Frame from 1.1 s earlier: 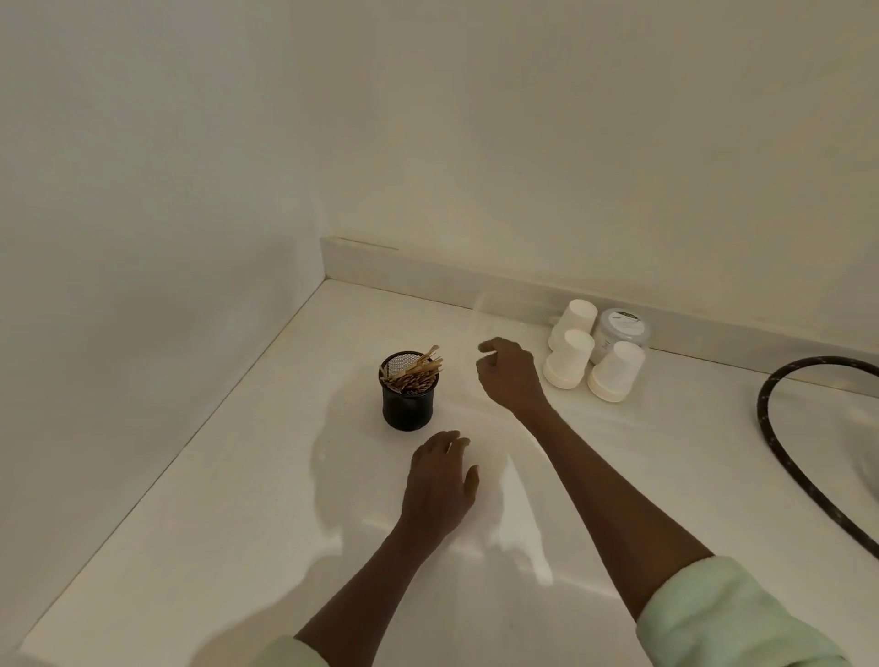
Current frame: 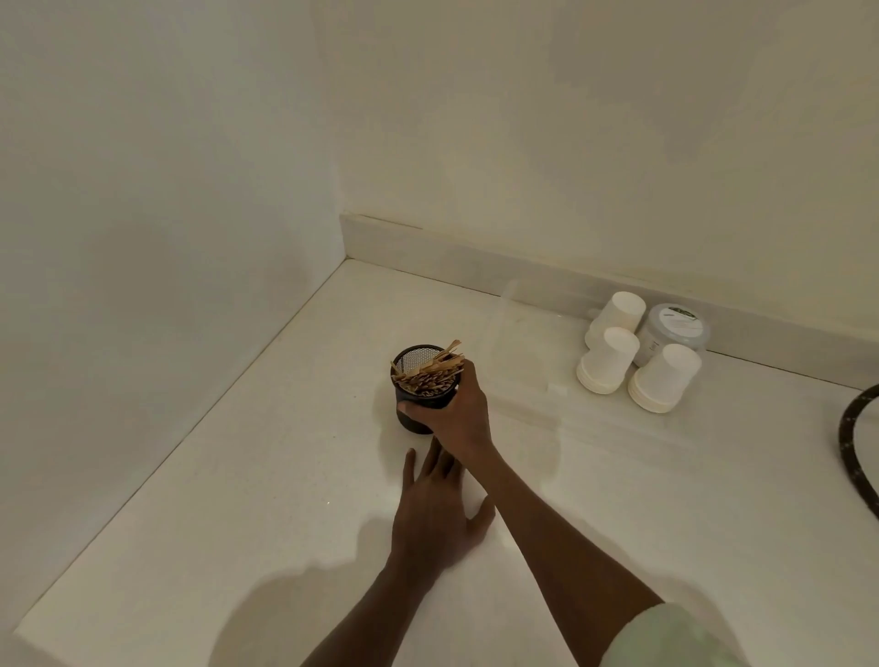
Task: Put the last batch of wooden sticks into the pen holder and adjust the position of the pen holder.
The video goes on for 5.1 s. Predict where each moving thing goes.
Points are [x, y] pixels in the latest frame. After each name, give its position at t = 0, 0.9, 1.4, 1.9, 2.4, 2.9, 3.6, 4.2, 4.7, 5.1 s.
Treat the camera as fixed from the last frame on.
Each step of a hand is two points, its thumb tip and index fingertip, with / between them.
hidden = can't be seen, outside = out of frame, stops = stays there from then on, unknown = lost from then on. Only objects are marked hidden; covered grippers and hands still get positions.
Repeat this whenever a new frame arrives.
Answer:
black mesh pen holder with wooden sticks: [424, 389] [704, 593] [740, 571] [703, 563] [698, 556] [689, 563] [651, 519] [617, 514] [595, 512] [617, 524]
left hand: [495, 496]/[470, 446] [540, 528]/[502, 470] [541, 525]/[490, 464] [524, 513]/[481, 468] [526, 513]/[476, 463] [519, 511]/[473, 468] [520, 509]/[473, 465] [507, 489]/[460, 442] [504, 487]/[461, 440] [505, 481]/[473, 431]
right hand: [399, 405]/[439, 368] [653, 617]/[721, 558] [688, 581]/[748, 522] [662, 581]/[709, 506] [656, 575]/[705, 502] [654, 585]/[701, 507] [616, 549]/[669, 479] [577, 533]/[636, 473] [559, 550]/[634, 482] [585, 547]/[643, 492]

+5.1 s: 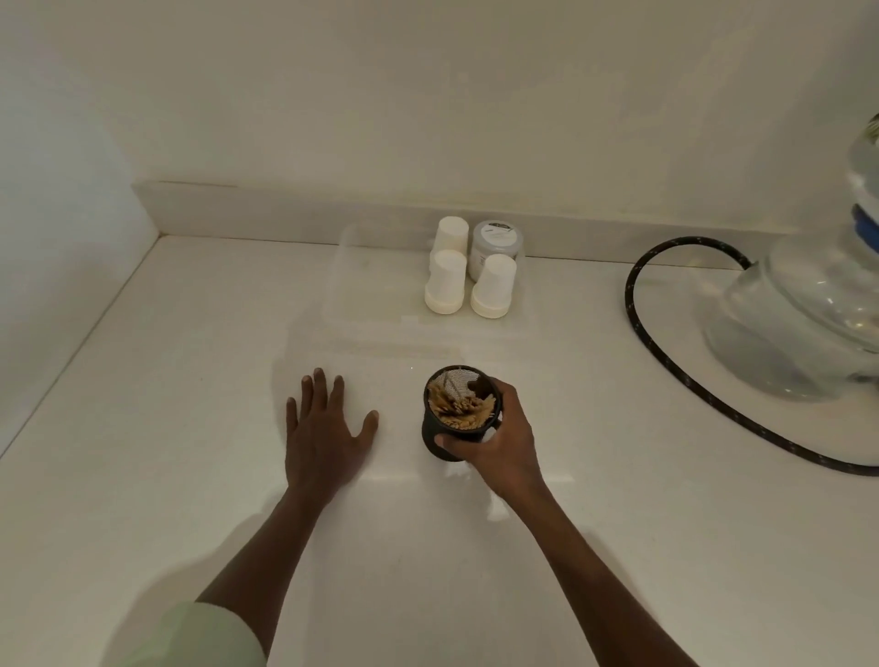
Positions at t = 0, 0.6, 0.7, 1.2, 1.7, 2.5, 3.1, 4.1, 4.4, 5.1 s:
black mesh pen holder with wooden sticks: [457, 413] [449, 373] [430, 366] [425, 347] [407, 358] [410, 326] [392, 304] [392, 300] [382, 262] [379, 246]
right hand: [435, 440]/[475, 382] [420, 403]/[467, 343] [407, 395]/[452, 334] [403, 371]/[446, 310] [385, 382]/[427, 320] [387, 350]/[428, 293] [359, 327]/[407, 271] [372, 321]/[411, 267] [359, 279]/[401, 229] [356, 256]/[405, 218]

